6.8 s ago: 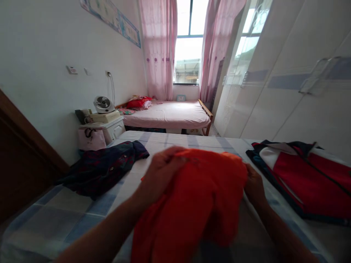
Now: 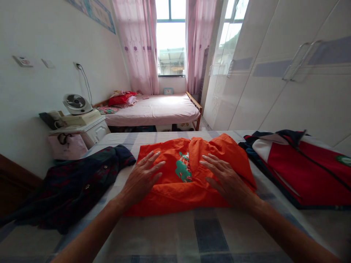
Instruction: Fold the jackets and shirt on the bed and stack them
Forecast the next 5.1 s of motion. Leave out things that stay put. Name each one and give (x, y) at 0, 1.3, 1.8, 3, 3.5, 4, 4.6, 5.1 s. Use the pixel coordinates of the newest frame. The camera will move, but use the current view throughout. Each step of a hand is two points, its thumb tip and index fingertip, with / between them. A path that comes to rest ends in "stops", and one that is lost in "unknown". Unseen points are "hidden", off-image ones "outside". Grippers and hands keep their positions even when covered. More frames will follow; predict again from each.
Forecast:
orange hooded jacket: (186, 175) (199, 177) (192, 176) (187, 180) (184, 182) (189, 184) (189, 182) (189, 180)
right hand: (208, 177)/(201, 164) (237, 157)/(235, 151) (238, 157)/(227, 155) (211, 144)/(210, 141) (207, 146)/(207, 147) (224, 162)/(222, 165) (200, 150)/(194, 147) (200, 135)/(196, 137)

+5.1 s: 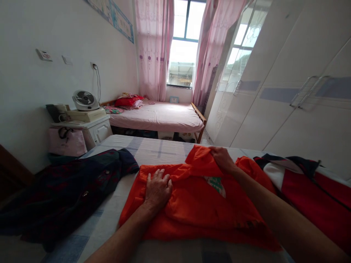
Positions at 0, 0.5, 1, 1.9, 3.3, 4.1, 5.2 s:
orange hooded jacket: (195, 199) (194, 199) (195, 199) (202, 200) (199, 200) (201, 200) (203, 200)
left hand: (169, 181)/(170, 177) (168, 180)/(170, 175) (165, 181)/(167, 179) (214, 155)/(212, 154) (180, 186)/(193, 179) (195, 214)/(195, 210) (198, 212)/(196, 192)
right hand: (210, 151)/(205, 152) (225, 162)/(224, 162) (238, 184)/(234, 184) (235, 185)/(233, 187) (225, 168)/(223, 173) (226, 168)/(223, 169) (278, 178)/(273, 173)

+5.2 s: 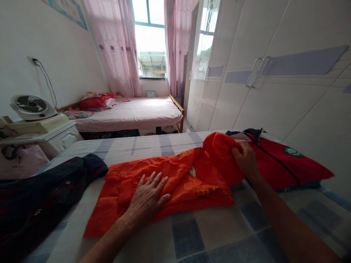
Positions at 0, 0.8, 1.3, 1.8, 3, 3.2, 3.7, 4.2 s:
orange hooded jacket: (173, 183) (177, 182) (187, 178) (136, 193) (157, 187) (158, 190) (157, 191) (162, 185)
left hand: (169, 194)/(168, 178) (175, 185)/(170, 173) (185, 179)/(184, 172) (124, 211)/(134, 205) (121, 168)/(123, 171) (121, 200)/(121, 193) (119, 210)/(123, 196) (165, 182)/(166, 172)
right hand: (231, 148)/(228, 146) (219, 173)/(216, 174) (223, 162)/(223, 156) (121, 175)/(116, 180) (182, 184)/(178, 183) (186, 187)/(183, 181) (190, 175)/(190, 165) (176, 139)/(175, 139)

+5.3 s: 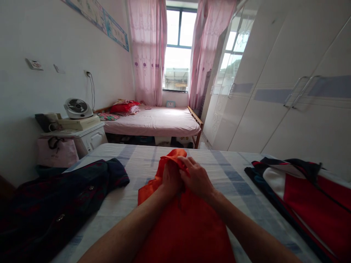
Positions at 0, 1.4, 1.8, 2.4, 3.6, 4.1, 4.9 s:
orange hooded jacket: (184, 212) (184, 203) (182, 214) (182, 220) (184, 227) (186, 232) (191, 240)
left hand: (181, 175)/(182, 167) (181, 181)/(180, 178) (176, 186)/(176, 180) (163, 193)/(172, 195) (170, 208)/(172, 194) (170, 218)/(180, 201) (162, 213)/(162, 195)
right hand: (182, 170)/(178, 157) (193, 152)/(185, 152) (177, 163)/(173, 155) (186, 173)/(182, 168) (211, 186)/(214, 173) (211, 185)/(203, 188) (209, 206)/(205, 193)

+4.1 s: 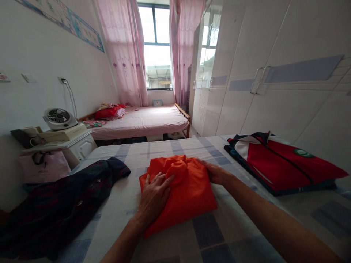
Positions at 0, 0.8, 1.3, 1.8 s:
orange hooded jacket: (180, 191) (182, 191) (234, 193) (281, 149)
left hand: (168, 186)/(174, 174) (161, 180)/(159, 171) (207, 177)/(202, 172) (271, 151)/(264, 151)
right hand: (195, 159)/(191, 163) (193, 170)/(191, 164) (257, 164)/(247, 155) (282, 123)/(281, 114)

